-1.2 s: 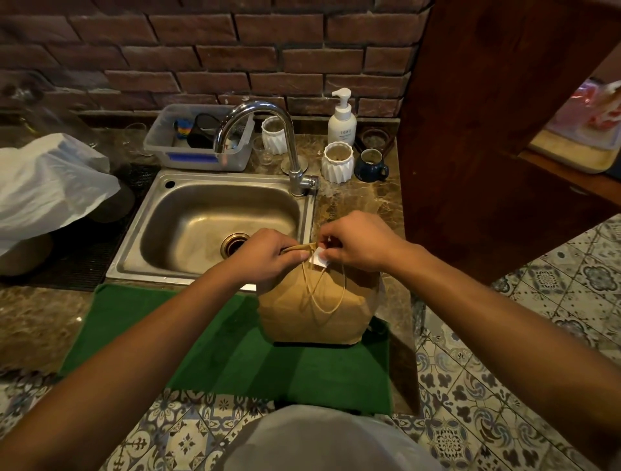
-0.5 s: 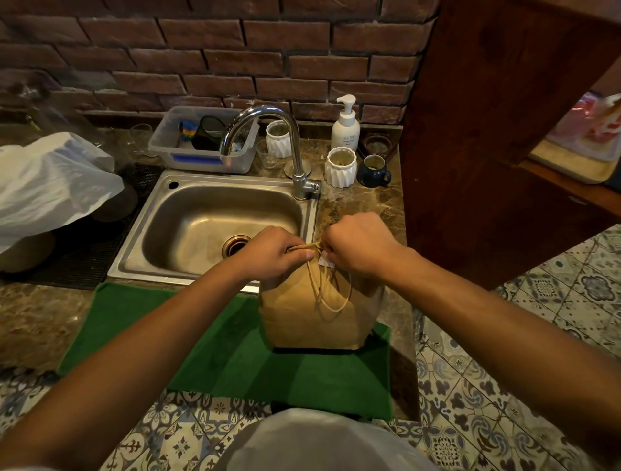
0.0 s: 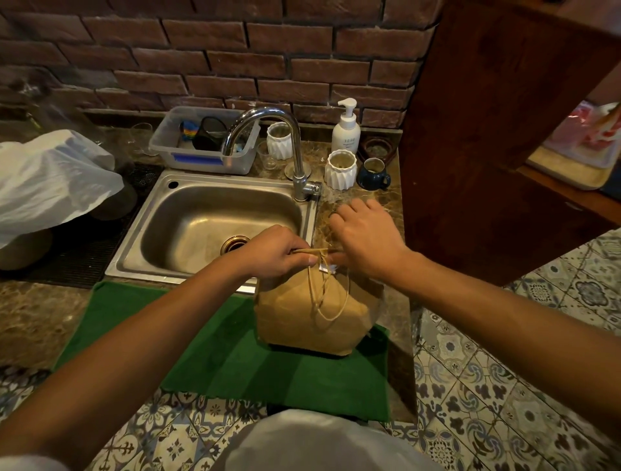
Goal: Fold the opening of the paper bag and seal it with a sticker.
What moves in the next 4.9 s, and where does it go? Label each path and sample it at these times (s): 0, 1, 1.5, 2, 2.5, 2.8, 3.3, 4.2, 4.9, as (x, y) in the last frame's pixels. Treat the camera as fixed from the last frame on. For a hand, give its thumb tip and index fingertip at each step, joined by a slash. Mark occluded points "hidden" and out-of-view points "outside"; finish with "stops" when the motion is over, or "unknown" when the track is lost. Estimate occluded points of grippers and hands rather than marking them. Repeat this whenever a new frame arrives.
brown paper bag: (316, 306) (319, 304) (319, 302) (318, 302) (324, 310) (323, 309) (325, 306) (323, 294) (324, 286)
left hand: (318, 259)/(302, 268) (324, 263)/(311, 264) (321, 261)/(306, 264) (323, 260)/(308, 262) (326, 268)/(316, 267) (325, 269)/(313, 268) (317, 266)/(304, 271) (301, 248)/(297, 258) (289, 259)/(286, 239)
right hand: (328, 260)/(340, 227) (335, 269)/(340, 268) (328, 264)/(335, 264) (333, 270)/(339, 266) (328, 257)/(338, 260) (324, 258)/(328, 259) (342, 267)/(349, 268) (366, 253)/(368, 256) (375, 248)/(375, 239)

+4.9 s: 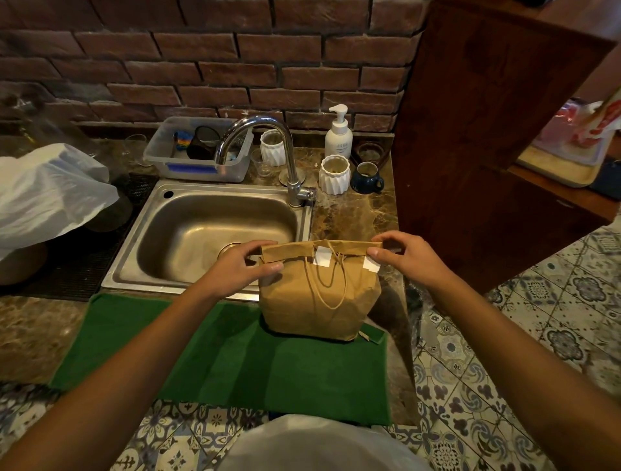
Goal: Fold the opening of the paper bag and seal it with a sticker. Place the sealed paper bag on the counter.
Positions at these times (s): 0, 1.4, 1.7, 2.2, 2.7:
brown paper bag: (319, 290) (515, 424) outside hidden hidden
left hand: (283, 265)/(281, 246) (489, 317)/(493, 329) outside unknown
right hand: (369, 252)/(369, 243) outside outside unknown

